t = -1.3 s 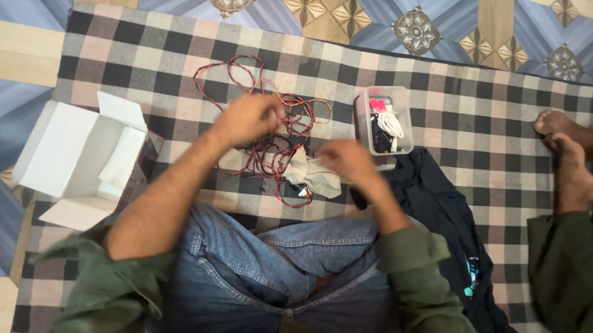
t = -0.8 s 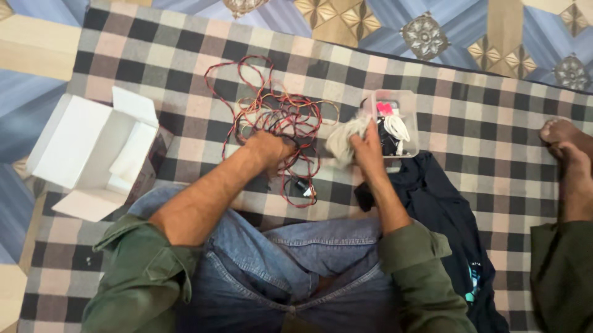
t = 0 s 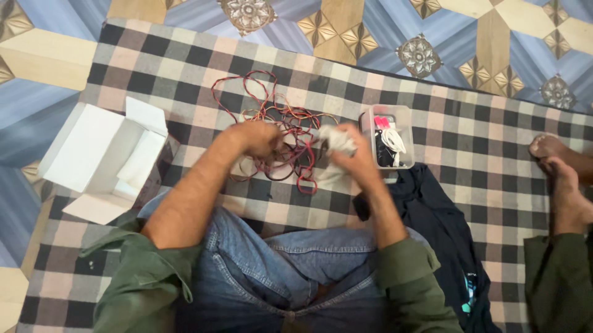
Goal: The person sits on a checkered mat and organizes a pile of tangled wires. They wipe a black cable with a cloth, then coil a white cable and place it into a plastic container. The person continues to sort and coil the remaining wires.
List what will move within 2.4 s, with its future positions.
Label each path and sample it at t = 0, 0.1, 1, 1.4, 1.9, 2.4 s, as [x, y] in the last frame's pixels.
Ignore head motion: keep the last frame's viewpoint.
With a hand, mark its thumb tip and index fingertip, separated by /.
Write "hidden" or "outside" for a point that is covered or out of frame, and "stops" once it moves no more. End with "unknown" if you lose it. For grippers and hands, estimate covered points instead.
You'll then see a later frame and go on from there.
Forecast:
beige cloth: [336, 146] [340, 134] [477, 114] [480, 119] [445, 108] [435, 111]
tangled red and black wires: [285, 141] [275, 143] [250, 134] [249, 136] [252, 131] [255, 131]
open white cardboard box: [111, 162] [111, 162] [111, 162] [109, 160] [161, 107] [176, 77]
left hand: [275, 151]/[281, 142] [299, 120]/[306, 116] [226, 94]/[204, 93] [172, 141]/[144, 129] [207, 112]/[205, 108] [204, 65]/[201, 56]
right hand: [328, 154]/[331, 135] [331, 137]/[338, 118] [467, 116]/[492, 110] [470, 115]/[486, 113] [433, 106]/[441, 100] [422, 110]/[431, 101]

